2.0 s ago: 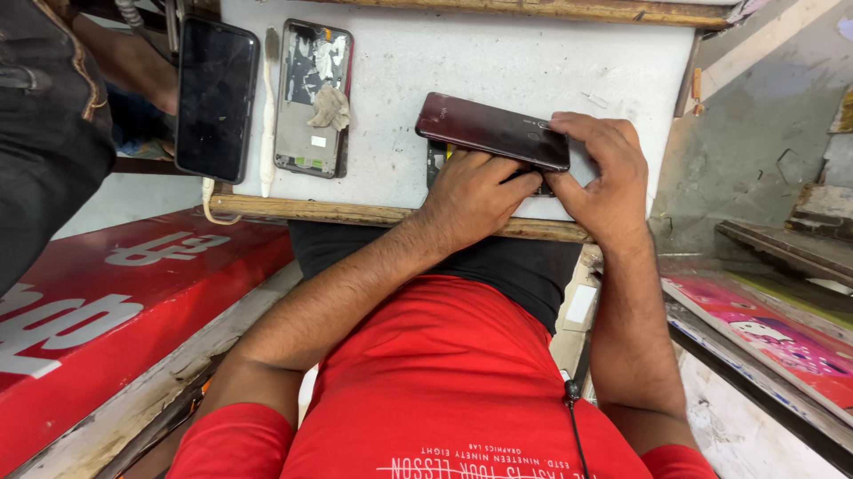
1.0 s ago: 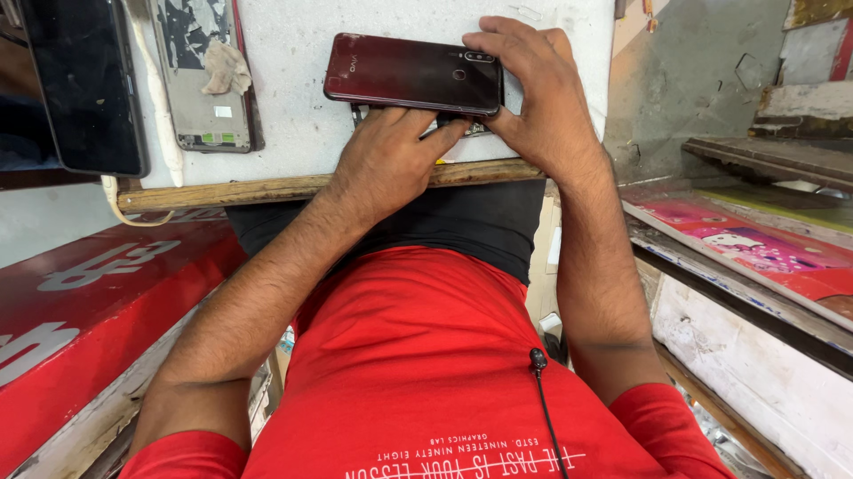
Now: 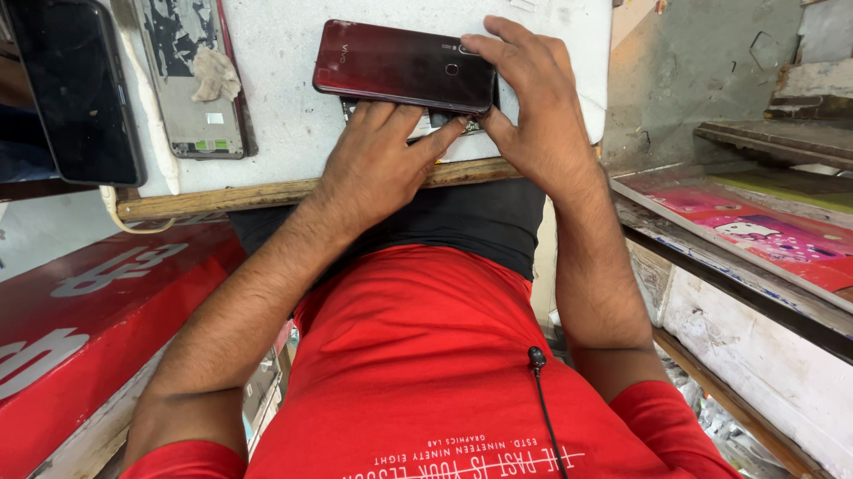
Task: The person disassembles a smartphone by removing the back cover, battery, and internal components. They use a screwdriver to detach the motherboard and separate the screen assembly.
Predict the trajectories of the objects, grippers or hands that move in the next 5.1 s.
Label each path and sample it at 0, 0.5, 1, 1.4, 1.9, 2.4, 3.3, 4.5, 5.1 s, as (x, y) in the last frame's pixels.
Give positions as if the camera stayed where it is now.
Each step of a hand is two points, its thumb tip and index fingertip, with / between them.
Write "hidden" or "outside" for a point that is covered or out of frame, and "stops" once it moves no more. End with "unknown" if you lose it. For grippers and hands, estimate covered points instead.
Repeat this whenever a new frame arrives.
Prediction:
dark red smartphone: (405, 68) (406, 68) (414, 72) (414, 76) (450, 141) (446, 134) (333, 64) (378, 77) (377, 75)
left hand: (441, 150)/(467, 122) (440, 150)/(463, 125) (442, 146)/(465, 125) (437, 155)/(456, 129) (463, 221)/(473, 204) (449, 216)/(472, 195) (387, 166)/(380, 153) (409, 161)/(435, 132) (404, 154)/(422, 122)
right hand: (471, 104)/(468, 39) (479, 113)/(485, 48) (478, 117)/(487, 50) (488, 119)/(486, 50) (498, 184)/(507, 132) (497, 183)/(508, 127) (414, 104)/(398, 27) (450, 129)/(443, 56) (454, 113)/(445, 52)

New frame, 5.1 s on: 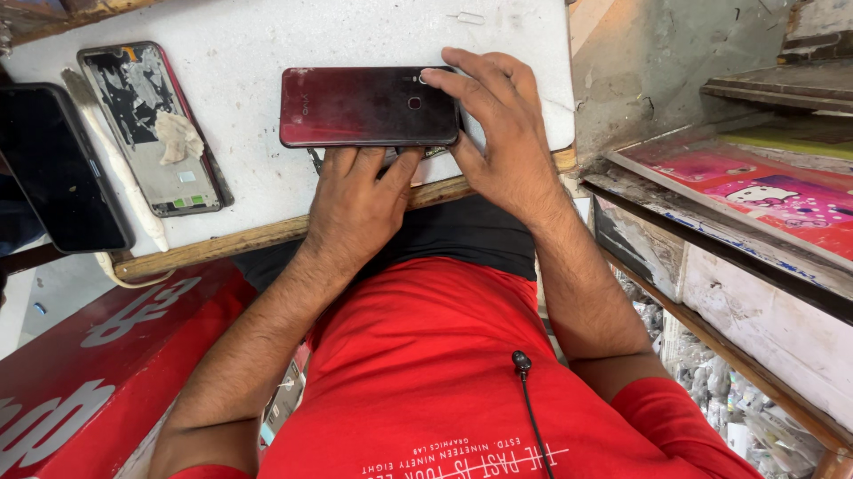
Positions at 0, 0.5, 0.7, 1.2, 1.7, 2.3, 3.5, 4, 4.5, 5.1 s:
dark red smartphone: (369, 106) (373, 112) (375, 113) (376, 113) (375, 104) (378, 110) (387, 115) (386, 130) (386, 139) (384, 142)
left hand: (407, 174)/(419, 142) (411, 179)/(433, 152) (414, 179)/(433, 153) (416, 176)/(435, 149) (416, 177)/(433, 155) (408, 177)/(434, 146) (390, 183)/(382, 146) (384, 187)/(360, 124) (393, 198)/(370, 141) (396, 174)/(388, 135)
right hand: (448, 128)/(428, 75) (441, 134)/(428, 77) (441, 136)/(429, 76) (437, 135)/(431, 73) (453, 135)/(430, 73) (455, 132)/(436, 73) (457, 132)/(444, 88) (481, 146)/(435, 95) (505, 132)/(483, 86) (445, 166)/(428, 120)

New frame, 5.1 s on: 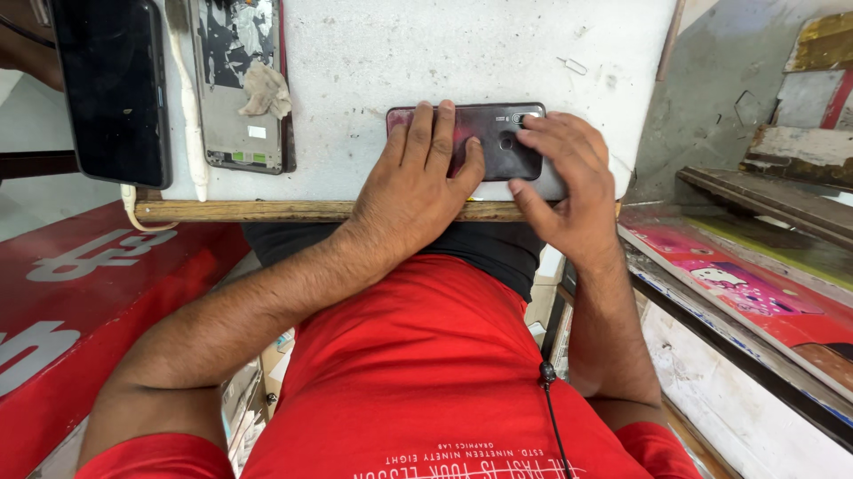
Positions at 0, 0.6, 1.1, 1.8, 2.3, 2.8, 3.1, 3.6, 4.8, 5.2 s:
dark red smartphone: (465, 141) (479, 139) (474, 141) (444, 176) (446, 185) (452, 174) (442, 156) (415, 160) (426, 160) (466, 144)
left hand: (462, 174)/(470, 136) (475, 160)/(475, 127) (473, 161)/(468, 119) (449, 179)/(451, 134) (467, 186)/(468, 164) (465, 177)/(474, 154) (467, 163)/(470, 136) (384, 167)/(409, 135) (396, 176)/(402, 169) (431, 199)/(430, 146)
right hand: (515, 180)/(523, 134) (517, 144)/(527, 117) (506, 141)/(503, 128) (510, 169)/(501, 152) (507, 177)/(509, 167) (530, 184)/(552, 158) (510, 150)/(507, 137) (482, 162)/(469, 136) (473, 189)/(486, 148) (522, 147)/(544, 85)

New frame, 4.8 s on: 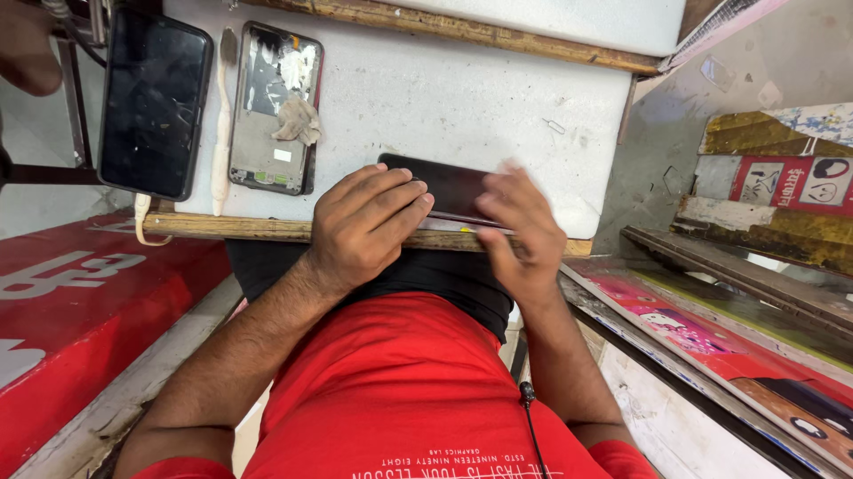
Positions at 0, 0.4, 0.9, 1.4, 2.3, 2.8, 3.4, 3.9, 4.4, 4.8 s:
dark red smartphone: (446, 190) (476, 180) (458, 187) (457, 187) (396, 148) (415, 166) (453, 230) (447, 209) (430, 240) (420, 169)
green rubber band: outside outside outside outside outside (457, 62) (490, 150) (510, 151) (532, 152) (476, 128)
left hand: (418, 203)/(425, 197) (447, 223)/(451, 179) (449, 191)/(447, 166) (426, 185)/(423, 175) (380, 155)/(373, 145) (383, 168)/(393, 129) (415, 221)/(455, 192) (430, 185)/(462, 168) (443, 229)/(458, 206) (414, 151)/(429, 138)
right hand: (483, 217)/(498, 184) (520, 187)/(535, 140) (507, 192)/(519, 160) (498, 208)/(521, 180) (464, 5)/outside (448, 132)/(446, 111) (493, 160)/(528, 145) (488, 179)/(505, 164) (567, 137)/(545, 158) (522, 202)/(513, 213)

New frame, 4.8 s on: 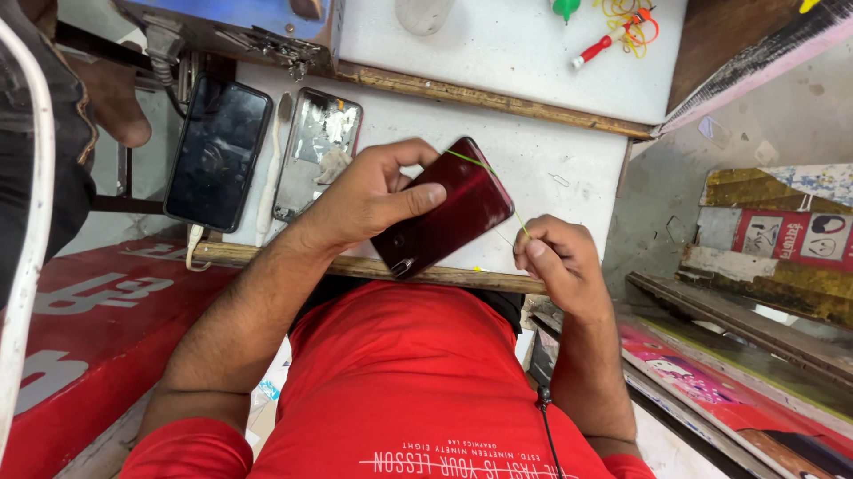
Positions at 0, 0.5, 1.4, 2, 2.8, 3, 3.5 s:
dark red smartphone: (441, 209) (475, 159) (424, 115) (426, 128) (425, 162) (411, 164) (392, 186)
green rubber band: (490, 176) (492, 144) (432, 121) (443, 137) (428, 158) (413, 158) (388, 176)
left hand: (437, 194)/(449, 183) (476, 170)/(457, 165) (443, 151)/(406, 110) (446, 147)/(405, 110) (464, 230)/(454, 119) (469, 223)/(425, 130) (451, 234)/(388, 139)
right hand: (528, 242)/(520, 251) (425, 249)/(456, 212) (469, 239)/(478, 213) (458, 246)/(469, 205) (473, 240)/(481, 211) (481, 222)/(482, 204) (456, 272)/(448, 250)

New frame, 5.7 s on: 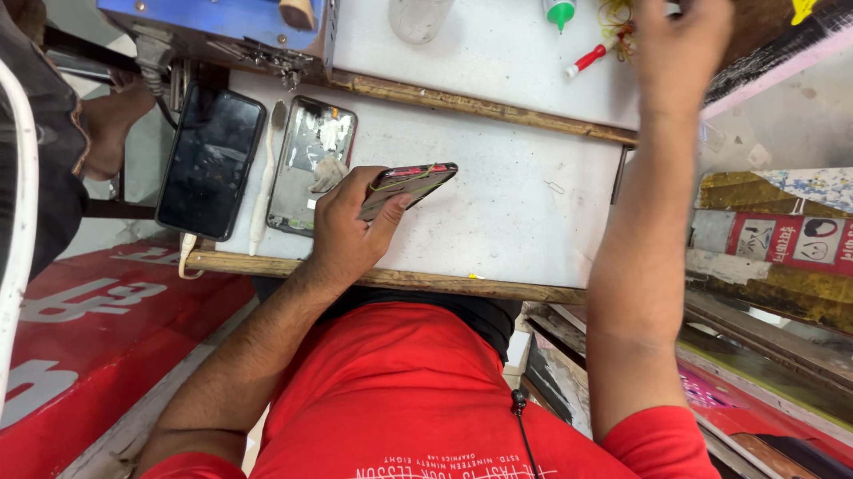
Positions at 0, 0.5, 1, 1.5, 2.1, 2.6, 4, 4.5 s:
dark red smartphone: (404, 190) (463, 222) (453, 241) (466, 233) (538, 186) (492, 182) (494, 196) (516, 182)
green rubber band: (404, 180) (474, 219) (463, 236) (479, 235) (540, 190) (494, 187) (495, 197) (513, 185)
yellow rubber band: hidden hidden (539, 198) (514, 210) (418, 206) (513, 166) (510, 183) (544, 160)
left hand: (406, 196)/(388, 174) (452, 207)/(471, 181) (452, 230)/(451, 214) (456, 229)/(470, 196) (368, 236)/(359, 248) (479, 220)/(482, 205) (470, 247)/(448, 234) (441, 236)/(424, 230)
right hand: outside (506, 198)/(503, 195) (588, 228)/(558, 216) (519, 231)/(504, 224) (595, 183)/(591, 167) (540, 191)/(552, 197) (533, 195)/(553, 153) (525, 186)/(563, 150)

